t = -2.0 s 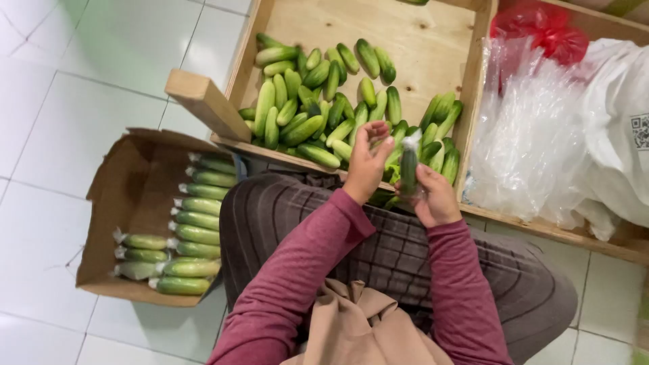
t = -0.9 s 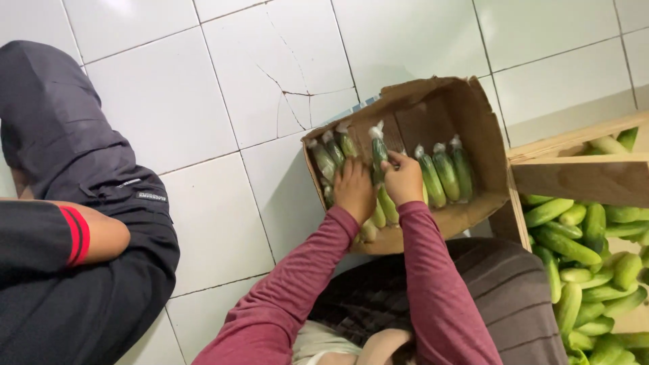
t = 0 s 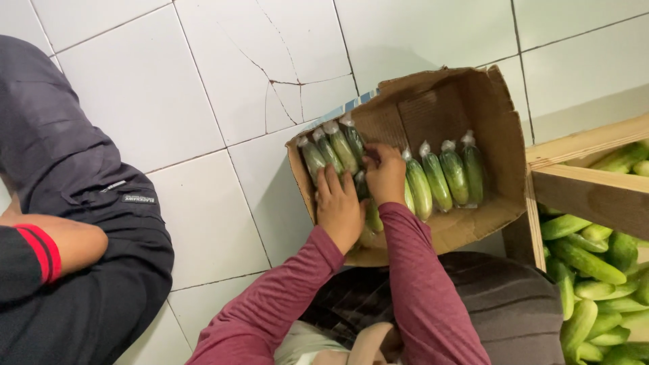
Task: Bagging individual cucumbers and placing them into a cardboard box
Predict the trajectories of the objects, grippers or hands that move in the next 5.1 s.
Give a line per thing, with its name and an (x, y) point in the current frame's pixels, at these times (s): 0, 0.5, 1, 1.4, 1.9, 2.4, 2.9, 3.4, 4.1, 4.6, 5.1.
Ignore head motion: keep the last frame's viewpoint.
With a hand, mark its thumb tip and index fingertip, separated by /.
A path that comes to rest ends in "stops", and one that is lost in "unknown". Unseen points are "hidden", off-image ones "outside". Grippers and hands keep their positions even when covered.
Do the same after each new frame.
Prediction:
cucumber with a pale end: hidden hidden hidden hidden hidden hidden hidden hidden outside outside (587, 352)
lime green cloth: outside outside outside outside outside outside (559, 357) (562, 362) outside outside outside
left hand: (362, 204)/(345, 173) (356, 207)/(356, 173) (386, 225)/(388, 188) (486, 246)/(506, 225) outside (606, 362)/(605, 348) (615, 192)/(608, 182) (616, 193)/(618, 181) outside outside (617, 342)/(620, 351)
right hand: (365, 159)/(367, 145) (367, 162)/(377, 142) (389, 164)/(394, 149) (522, 284)/(525, 279) outside (554, 362)/(549, 363) (540, 354)/(546, 358) (543, 361)/(546, 361) outside outside outside

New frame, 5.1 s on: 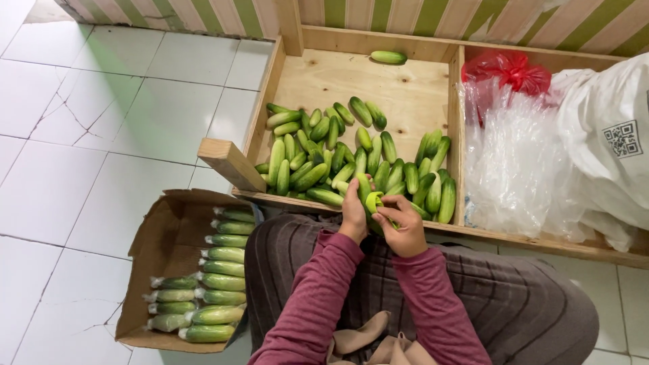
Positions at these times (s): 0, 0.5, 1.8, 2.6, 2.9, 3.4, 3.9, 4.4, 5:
cucumber with a pale end: (366, 197) (379, 206) (380, 215) (369, 202) (383, 217) (379, 206) (373, 217) (377, 222) (362, 208)
lime green cloth: (376, 205) (393, 205) (393, 203) (372, 214) (396, 207) (379, 207) (385, 208) (383, 205) (369, 211)
left hand: (356, 180)/(370, 178) (386, 186)/(392, 181) (386, 190)/(383, 187) (361, 184)/(365, 177) (386, 194)/(390, 188) (372, 184)/(375, 179) (376, 186)/(380, 187) (373, 182)/(380, 190) (338, 186)/(347, 191)
right hand: (372, 212)/(375, 209) (389, 201)/(402, 192) (393, 194)/(397, 190) (363, 214)/(368, 205) (399, 193)/(403, 190) (374, 205)/(379, 200) (382, 202)/(385, 191) (382, 200)/(384, 191) (364, 219)/(359, 197)

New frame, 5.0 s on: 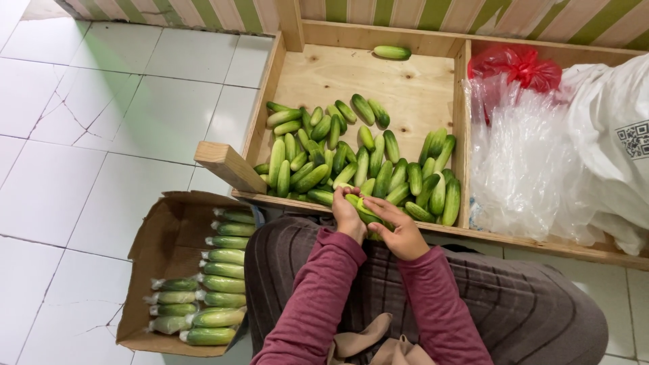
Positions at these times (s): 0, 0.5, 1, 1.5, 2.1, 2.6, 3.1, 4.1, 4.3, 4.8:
cucumber with a pale end: (364, 210) (390, 191) (384, 214) (371, 202) (376, 196) (383, 209) stops
lime green cloth: (371, 217) (399, 217) (385, 197) (373, 210) (382, 207) (394, 211) (393, 211) (396, 215) (386, 210) (392, 212)
left hand: (339, 187)/(348, 192) (375, 178)/(375, 178) (376, 184)/(387, 191) (361, 183)/(372, 182) (368, 177)/(376, 170) (380, 181)/(385, 183) (382, 183)/(384, 186) (380, 184)/(385, 185) stops
right hand: (365, 223)/(361, 201) (408, 195)/(418, 188) (388, 202)/(388, 185) (379, 216)/(368, 200) (383, 208)/(380, 195) (399, 199)/(398, 187) (396, 201)/(393, 189) (400, 201)/(398, 188) (385, 207)/(381, 198) (394, 199)/(391, 190)

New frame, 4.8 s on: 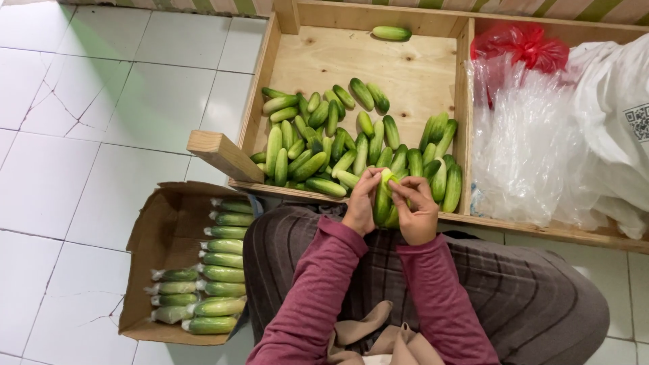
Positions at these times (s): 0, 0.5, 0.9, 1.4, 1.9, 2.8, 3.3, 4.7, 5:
cucumber with a pale end: (383, 198) (389, 206) (381, 200) (380, 204) (365, 191) (382, 208) (362, 192) (388, 199) (382, 196)
lime green cloth: (392, 202) (403, 203) (391, 202) (390, 204) (372, 210) (391, 202) (370, 212) (399, 201) (390, 202)
left hand: (378, 175)/(382, 172) (395, 186)/(396, 179) (379, 173)/(384, 171) (379, 175)/(382, 173) (355, 172)/(357, 168) (379, 182)/(384, 176) (352, 176)/(356, 164) (390, 177)/(393, 171) (379, 174)/(382, 168)
right hand: (394, 189)/(391, 179) (411, 187)/(409, 177) (392, 192)/(392, 183) (390, 193)/(389, 184) (369, 211)/(365, 202) (392, 190)/(392, 181) (369, 212)/(365, 204) (403, 184)/(406, 173) (386, 194)/(388, 184)

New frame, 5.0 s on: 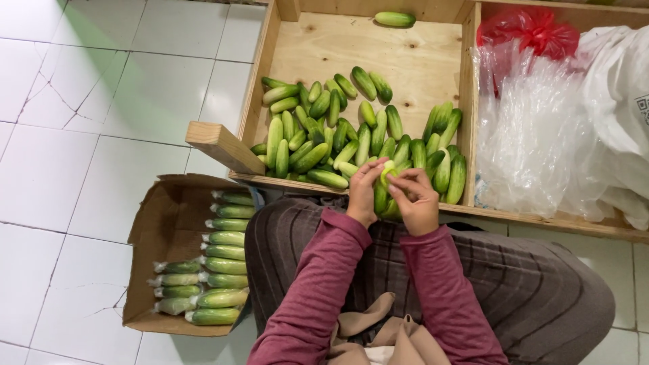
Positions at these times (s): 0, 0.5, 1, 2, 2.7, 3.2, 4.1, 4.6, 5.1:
cucumber with a pale end: (383, 188) (364, 181) (398, 179) (503, 208) (499, 205) (525, 213) (493, 204) (496, 201) (480, 203)
lime green cloth: (391, 194) (401, 194) (404, 201) (412, 217) stops
clear plastic bag: hidden hidden hidden hidden (507, 113) (551, 79) (440, 198) (424, 186) (426, 188)
left hand: (380, 166)/(383, 159) (357, 159)/(357, 152) (402, 173)/(395, 162) (518, 152)/(508, 137) (520, 144)/(516, 139) (539, 119)/(539, 114) (401, 204)/(414, 201) (416, 193)/(415, 191) (418, 196)/(416, 191)
right hand: (387, 186)/(390, 176) (406, 183)/(408, 172) (406, 176)/(397, 175) (507, 208)/(497, 203) (503, 205)/(496, 201) (534, 209)/(517, 201) (462, 200)/(475, 201) (468, 202)/(484, 190) (482, 215)/(505, 205)

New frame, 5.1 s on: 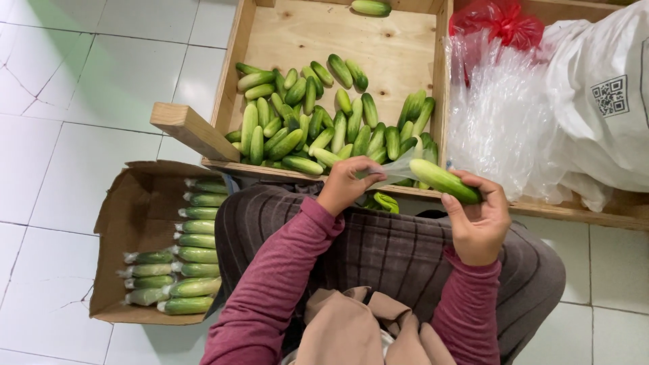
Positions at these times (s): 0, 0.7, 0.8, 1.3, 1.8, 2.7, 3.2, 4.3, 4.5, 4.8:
cucumber with a pale end: (444, 180) (389, 193) (385, 189) (380, 195) (366, 175) (349, 161) (348, 162) (383, 194) (378, 186) (358, 168)
clear plastic bag: (396, 168) (393, 196) (394, 191) (388, 192) (350, 122) (338, 115) (332, 112) (414, 168) (408, 148) (354, 115)
left hand: (388, 176)/(385, 171) (393, 206)/(393, 188) (395, 206)/(394, 191) (398, 208)/(392, 192) (378, 168)/(377, 160) (363, 148)/(360, 148) (360, 146)/(361, 143) (393, 196)/(387, 194) (395, 191)/(391, 189) (375, 161)/(374, 156)
right hand: (445, 192)/(467, 182) (383, 200)/(399, 182) (386, 216)/(428, 161) (399, 188)/(402, 189) (385, 187)/(393, 143) (382, 171)/(389, 162) (395, 163)/(396, 157) (480, 144)/(479, 141) (477, 143)/(468, 130) (371, 180)/(373, 165)

